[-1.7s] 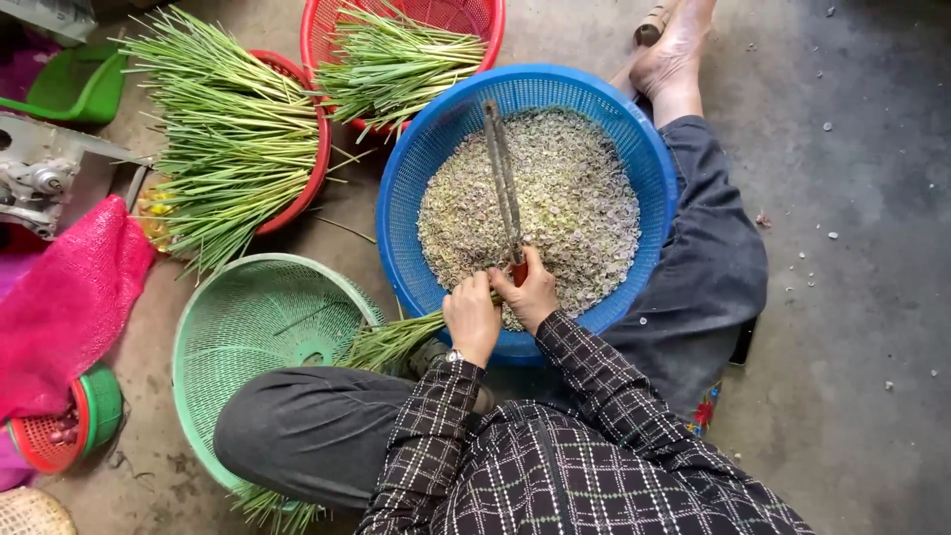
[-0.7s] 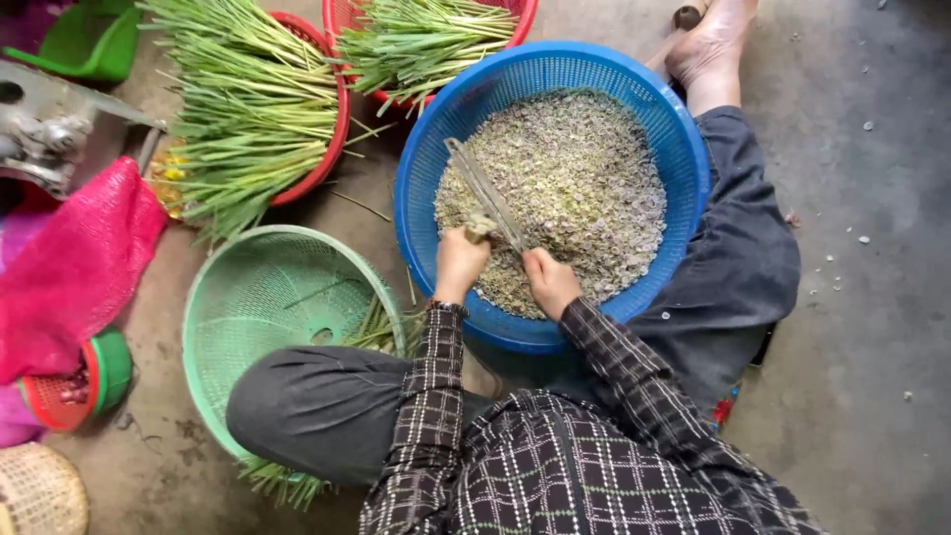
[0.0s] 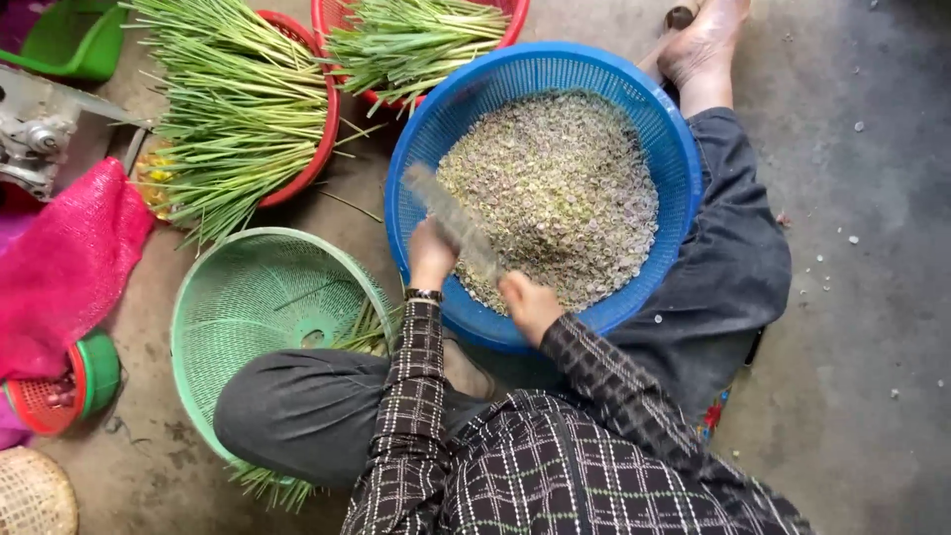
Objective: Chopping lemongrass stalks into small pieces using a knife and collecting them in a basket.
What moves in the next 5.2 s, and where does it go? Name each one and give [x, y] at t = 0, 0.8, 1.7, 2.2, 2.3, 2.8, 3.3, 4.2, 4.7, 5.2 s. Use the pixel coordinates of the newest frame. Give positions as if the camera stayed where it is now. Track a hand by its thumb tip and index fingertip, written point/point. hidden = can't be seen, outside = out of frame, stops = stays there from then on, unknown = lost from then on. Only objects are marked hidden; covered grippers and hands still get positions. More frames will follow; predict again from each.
long slotted knife with reddish handle: [459, 229] [462, 208] [456, 214] [467, 202] [488, 195] [506, 180] [495, 178] [464, 222] [473, 220] [470, 227]
bundle of lemongrass stalks: [407, 309] [410, 312] [399, 316] [413, 317] [417, 318] [413, 342] [397, 306] [398, 307] [403, 312] [395, 295]
left hand: [459, 246]/[456, 245] [480, 257]/[475, 257] [461, 254]/[460, 247] [471, 264]/[475, 253] [476, 267]/[481, 249] [506, 304]/[497, 289] [465, 267]/[473, 252] [462, 248]/[463, 245] [461, 253]/[461, 246] [451, 246]/[446, 244]
right hand: [501, 282]/[504, 285] [502, 260]/[500, 265] [497, 265]/[499, 276] [506, 256]/[506, 266] [515, 247]/[512, 259] [492, 267]/[512, 254] [522, 248]/[516, 248] [506, 275]/[505, 282] [509, 272]/[508, 281] [507, 284]/[506, 292]

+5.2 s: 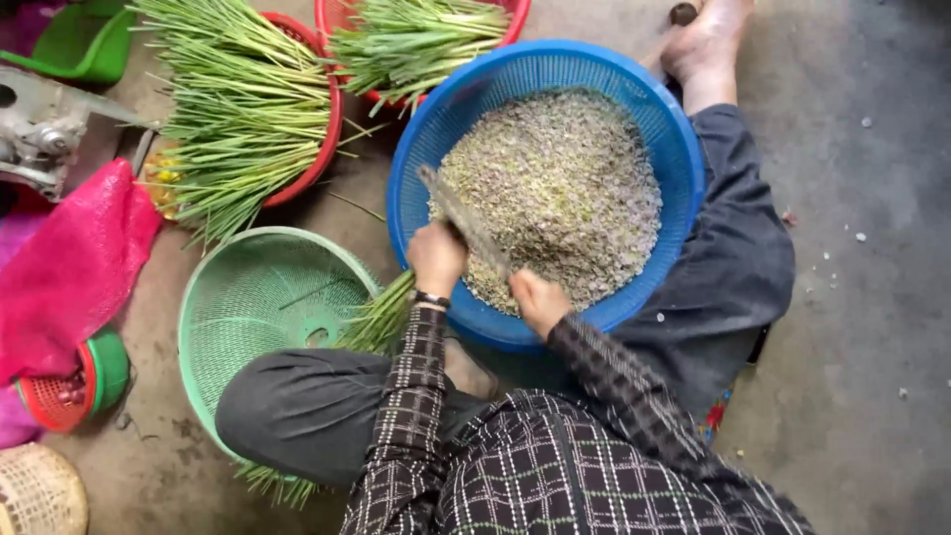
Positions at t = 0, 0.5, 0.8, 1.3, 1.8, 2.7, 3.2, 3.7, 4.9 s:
long slotted knife with reddish handle: [471, 227] [492, 209] [504, 211] [537, 179] [539, 173] [456, 205] [449, 201] [469, 219] [462, 240]
bundle of lemongrass stalks: [397, 294] [429, 301] [401, 307] [415, 332] [426, 314] [406, 318] [406, 318] [399, 303] [390, 300]
left hand: [452, 246]/[447, 243] [488, 262]/[495, 249] [466, 241]/[468, 231] [527, 310]/[513, 289] [503, 279]/[506, 269] [472, 262]/[474, 259] [461, 262]/[465, 259] [448, 251]/[453, 245] [447, 240]/[449, 233]
right hand: [509, 284]/[508, 292] [518, 265]/[524, 276] [526, 265]/[528, 278] [497, 276]/[526, 252] [518, 254]/[530, 252] [498, 260]/[497, 268] [493, 263]/[500, 276] [502, 284]/[503, 290] [514, 282]/[514, 288]

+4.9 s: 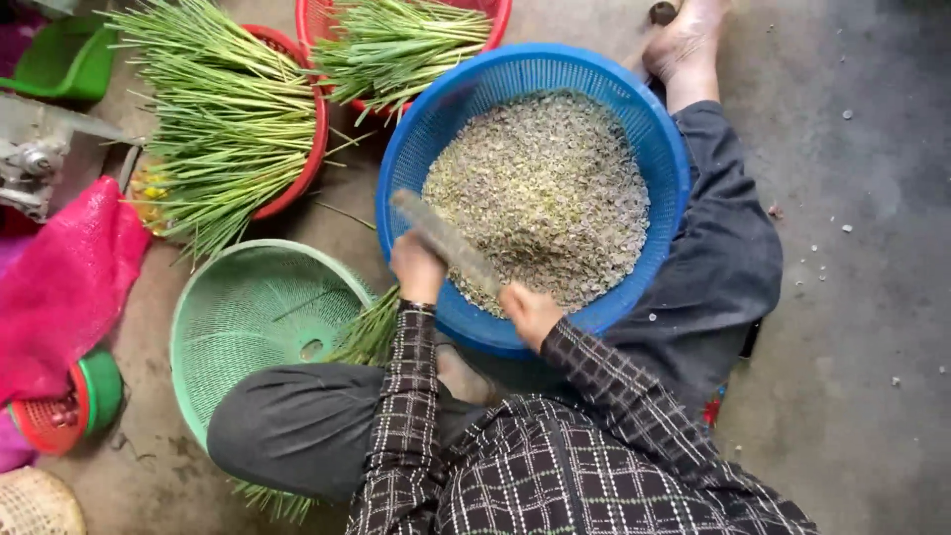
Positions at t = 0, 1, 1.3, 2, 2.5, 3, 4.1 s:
long slotted knife with reddish handle: [453, 247] [483, 197] [496, 192] [465, 230] [435, 232] [453, 227] [442, 224]
bundle of lemongrass stalks: [383, 309] [409, 342] [363, 287] [406, 320] [398, 328] [392, 308] [401, 321]
left hand: [439, 247]/[440, 239] [517, 324]/[516, 319] [435, 247]/[438, 226] [460, 267]/[463, 256] [476, 272]/[476, 262] [447, 263]/[451, 252] [456, 274]/[454, 255]
right hand: [507, 286]/[508, 292] [489, 280]/[505, 261] [527, 259]/[515, 272] [502, 281]/[503, 291] [497, 281]/[496, 288] stops

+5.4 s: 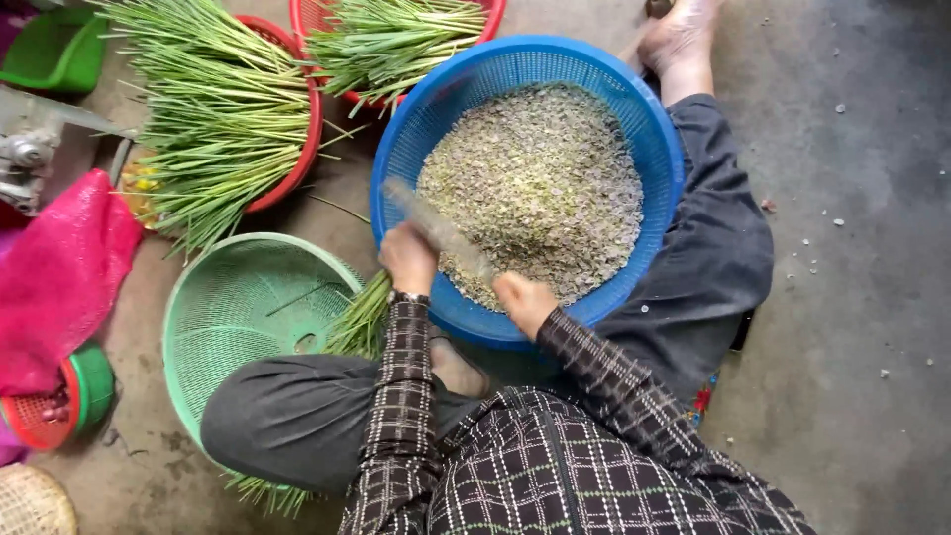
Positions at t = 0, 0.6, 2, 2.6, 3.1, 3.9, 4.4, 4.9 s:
long slotted knife with reddish handle: [444, 235] [498, 167] [474, 211] [460, 211] [478, 156] [519, 145] [505, 175] [512, 170]
bundle of lemongrass stalks: [373, 296] [414, 318] [457, 264] [458, 270] [453, 254] [414, 205] [402, 191] [384, 153]
left hand: [433, 239]/[437, 230] [492, 283]/[488, 270] [476, 262]/[482, 256] [479, 261]/[487, 255] [477, 253]/[473, 248] [479, 182]/[482, 175] [480, 185]/[484, 189] [467, 167]/[471, 162]
right hand: [499, 276]/[500, 284] [478, 263]/[501, 249] [515, 266]/[519, 273] [506, 257]/[513, 267] [507, 230]/[512, 240] [544, 218]/[535, 235] [538, 234]/[532, 249] [544, 234]/[534, 253]

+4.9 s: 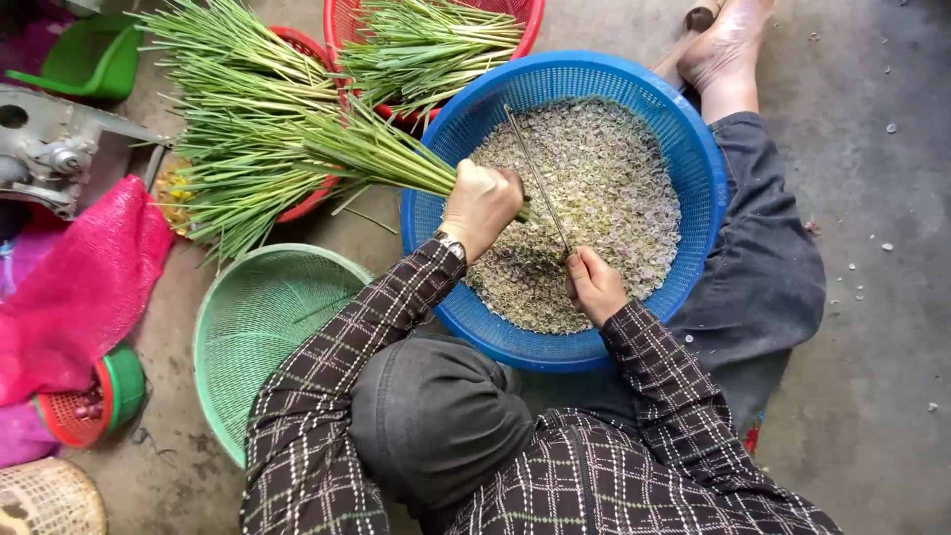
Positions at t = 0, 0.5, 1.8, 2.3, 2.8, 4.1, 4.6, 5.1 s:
long slotted knife with reddish handle: [541, 186] [538, 184] [492, 202] [491, 211] [489, 202] [530, 188] [489, 212] [478, 223]
bundle of lemongrass stalks: [412, 166] [349, 146] [403, 265] [406, 282] [434, 312] [442, 291] [434, 295] [426, 295]
left hand: [494, 182]/[499, 177] [447, 149]/[448, 142] [476, 227]/[474, 219] [477, 231]/[481, 221] [501, 264]/[501, 261] [487, 241]/[489, 226] [486, 245]/[489, 239] [490, 235]/[492, 231]
right hand: [572, 252]/[561, 271] [565, 256]/[555, 267] [531, 267]/[528, 275] [534, 268]/[531, 274] [526, 262]/[527, 273] [554, 253]/[547, 262] [522, 272]/[528, 280] [533, 270]/[531, 272]

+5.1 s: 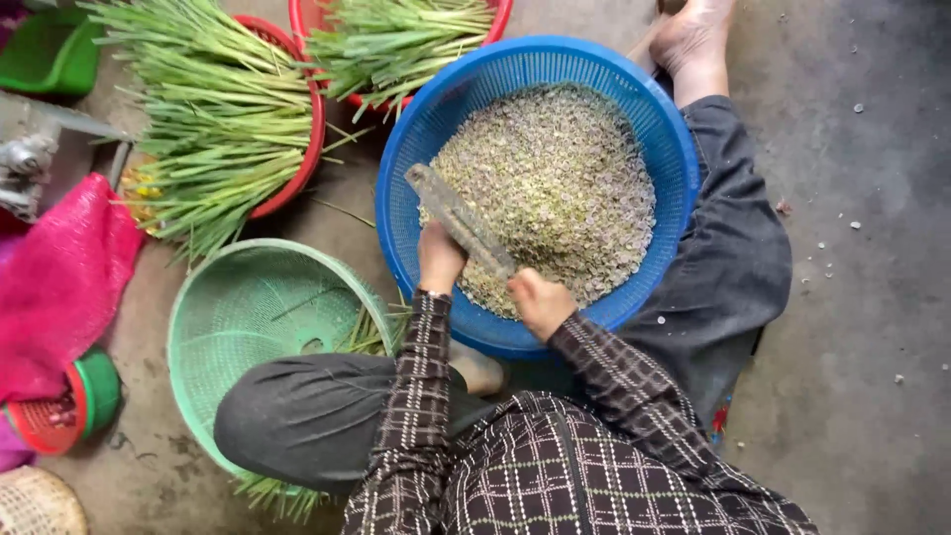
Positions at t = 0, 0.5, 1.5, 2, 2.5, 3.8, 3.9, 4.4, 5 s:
long slotted knife with reddish handle: [465, 226] [480, 187] [519, 181] [553, 168] [499, 197] [474, 220] [485, 196] [507, 206] [463, 211]
bundle of lemongrass stalks: [415, 299] [445, 296] [427, 330] [448, 302] [419, 283] [416, 302] [450, 313] [433, 258] [444, 267]
left hand: [476, 238]/[479, 234] [493, 255]/[492, 249] [526, 304]/[525, 297] [520, 277]/[522, 268] [464, 223]/[466, 217] [468, 250]/[471, 236] [498, 260]/[504, 246] [462, 240]/[473, 234] [479, 253]/[487, 249]
right hand: [521, 271]/[519, 274] [516, 254]/[520, 264] [505, 277]/[532, 259] [531, 250]/[546, 246] [533, 260]/[530, 270] [512, 277]/[514, 288] [517, 258]/[522, 270] [538, 263]/[534, 277] [508, 266]/[512, 275]

